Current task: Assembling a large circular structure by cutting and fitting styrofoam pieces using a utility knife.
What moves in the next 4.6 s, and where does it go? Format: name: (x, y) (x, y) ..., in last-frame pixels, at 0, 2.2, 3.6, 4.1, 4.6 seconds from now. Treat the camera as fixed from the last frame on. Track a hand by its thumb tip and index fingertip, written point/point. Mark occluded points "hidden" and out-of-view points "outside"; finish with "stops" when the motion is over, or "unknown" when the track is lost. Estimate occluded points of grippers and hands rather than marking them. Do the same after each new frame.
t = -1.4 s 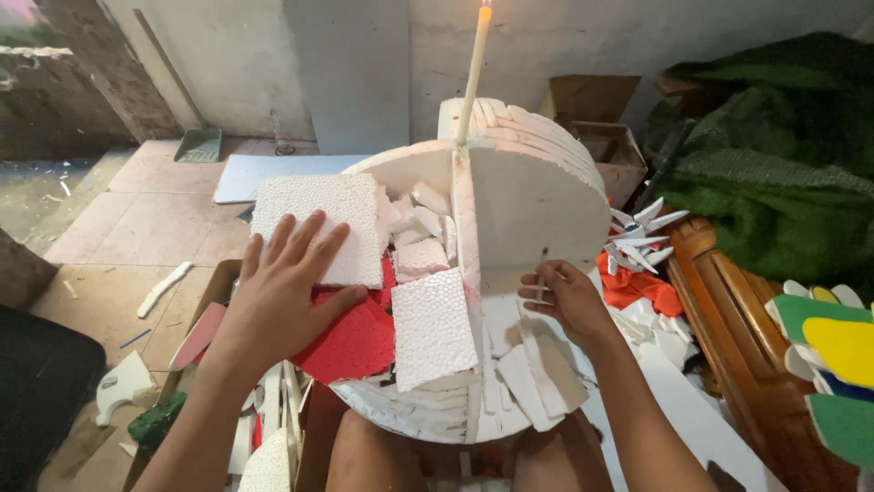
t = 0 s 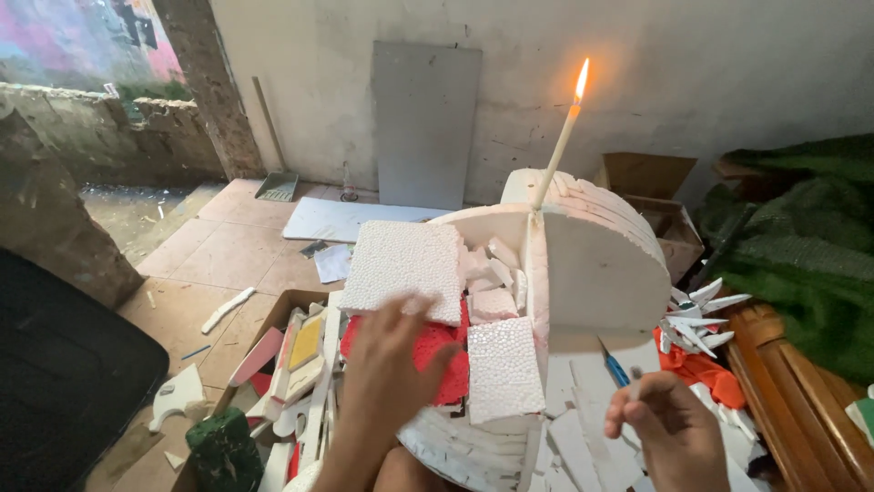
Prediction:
thin glue stick: (635, 388) hidden hidden (704, 199) (577, 82)
right hand: (631, 406)/(631, 402) (477, 366)/(416, 284) unknown

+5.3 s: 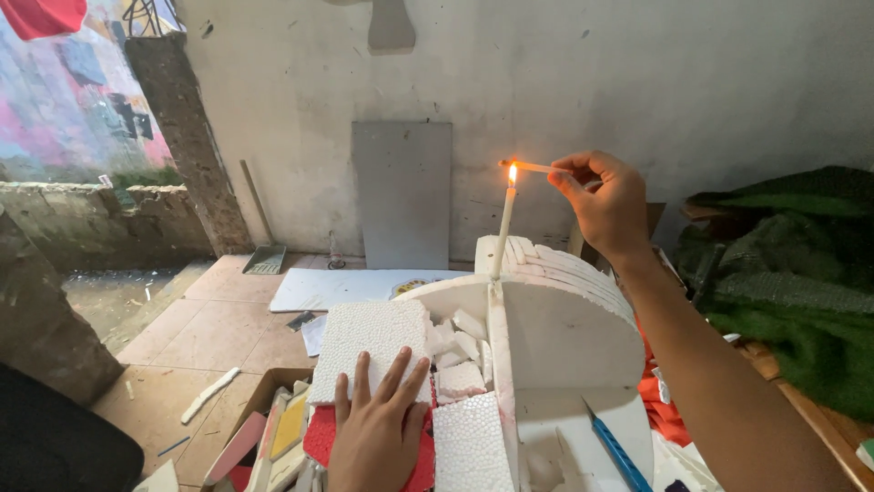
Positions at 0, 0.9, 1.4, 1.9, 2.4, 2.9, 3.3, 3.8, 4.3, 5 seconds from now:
thin glue stick: (535, 167) (539, 167) (532, 166) (523, 165) (526, 167) (525, 165) (530, 164) (531, 163) (533, 163) (570, 256)
left hand: (423, 404)/(424, 365) (420, 402)/(422, 363) (421, 402)/(421, 364) (422, 402)/(422, 363) (422, 402)/(423, 364) (422, 401)/(421, 362) (422, 403)/(422, 362) (421, 402)/(423, 359) (424, 397)/(422, 357) (436, 422)/(426, 355)
right hand: (552, 178)/(557, 173) (565, 173)/(566, 175) (557, 174)/(557, 176) (549, 175)/(548, 177) (549, 177)/(549, 175) (546, 174)/(547, 173) (553, 175)/(553, 172) (555, 175)/(554, 171) (558, 172)/(558, 173) (597, 272)/(593, 272)

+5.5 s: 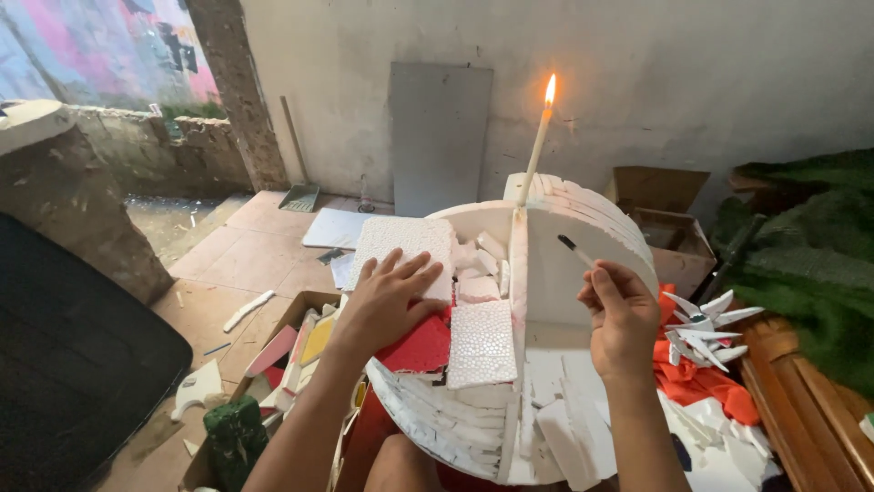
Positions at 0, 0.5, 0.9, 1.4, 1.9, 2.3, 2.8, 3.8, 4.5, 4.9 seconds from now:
large white styrofoam square: (402, 257) (396, 250) (348, 222) (385, 267) (410, 280) (409, 280) (413, 278) (424, 283) (428, 290) (428, 291)
thin glue stick: (580, 254) (579, 265) (569, 267) (525, 289) (521, 289) (507, 303) (488, 325) (456, 340) (462, 351) (466, 354)
left hand: (449, 303)/(441, 267) (436, 291)/(437, 255) (321, 249)/(329, 245) (286, 287)/(313, 291) (313, 283)/(344, 293) (322, 292)/(350, 286) (328, 293)/(355, 290) (339, 286)/(367, 291) stops
right hand: (599, 272)/(601, 263) (598, 283)/(604, 276) (589, 289)/(595, 282) (549, 304)/(554, 290) (539, 302)/(549, 291) (523, 317)/(528, 316) (509, 335)/(512, 343) (476, 358)/(471, 343) (474, 361)/(478, 356) (473, 350)/(484, 357)

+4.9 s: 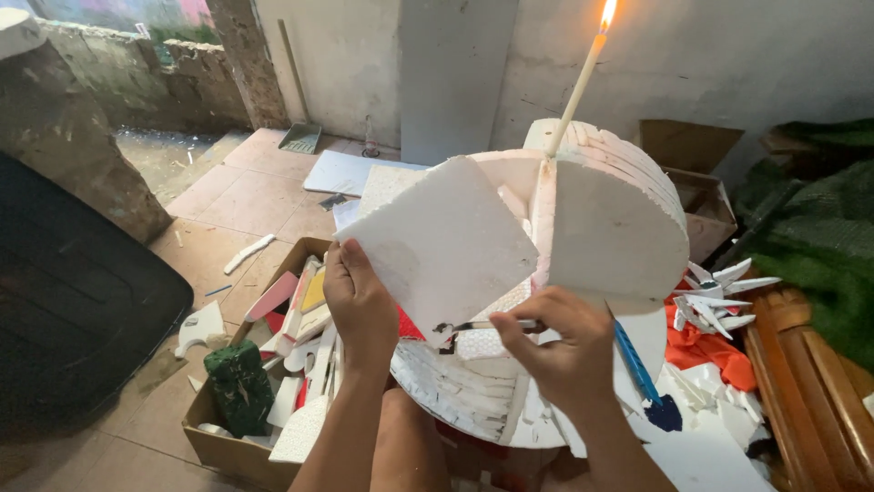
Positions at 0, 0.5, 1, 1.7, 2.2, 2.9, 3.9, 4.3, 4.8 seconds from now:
large white styrofoam square: (440, 249) (439, 255) (438, 256) (436, 260) (436, 260) (423, 255) (402, 158) (427, 202) (414, 206)
thin glue stick: (485, 325) (496, 307) (542, 272) (550, 272) (549, 260) (537, 260) (814, 331) (736, 347) (703, 344)
left hand: (346, 243)/(376, 246) (344, 242)/(376, 251) (338, 243)/(372, 255) (335, 243)/(369, 254) (335, 241)/(368, 257) (321, 243)/(354, 266) (419, 207)/(418, 159) (465, 262)/(483, 210) (447, 265)/(468, 216)
right hand: (493, 321)/(505, 330) (501, 309)/(507, 310) (550, 283)/(551, 280) (556, 275)/(561, 272) (563, 263)/(560, 261) (559, 268)/(552, 265) (816, 367)/(822, 340) (753, 377)/(762, 373) (722, 370)/(734, 368)

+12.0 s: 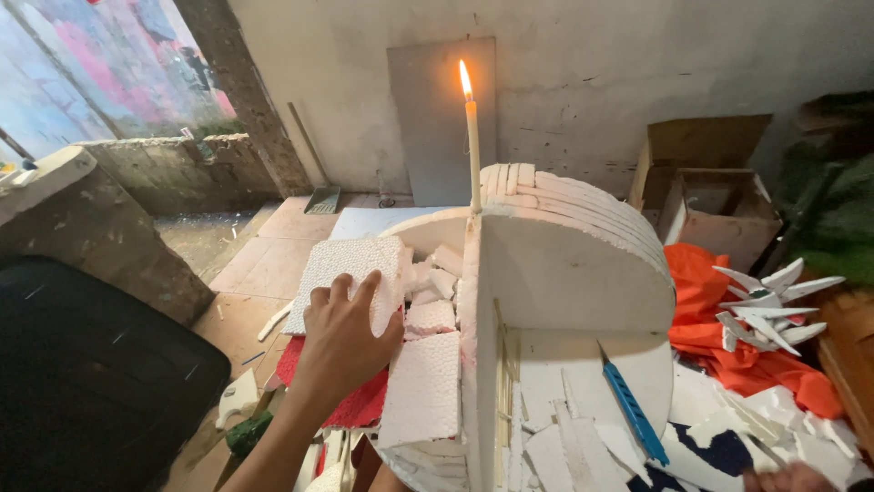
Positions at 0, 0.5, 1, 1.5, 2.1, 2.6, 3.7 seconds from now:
thin glue stick: hidden (524, 99) (494, 88) stops
left hand: (399, 314)/(374, 275) (413, 291)/(375, 273) (406, 295)/(375, 267) (400, 295)/(372, 263) stops

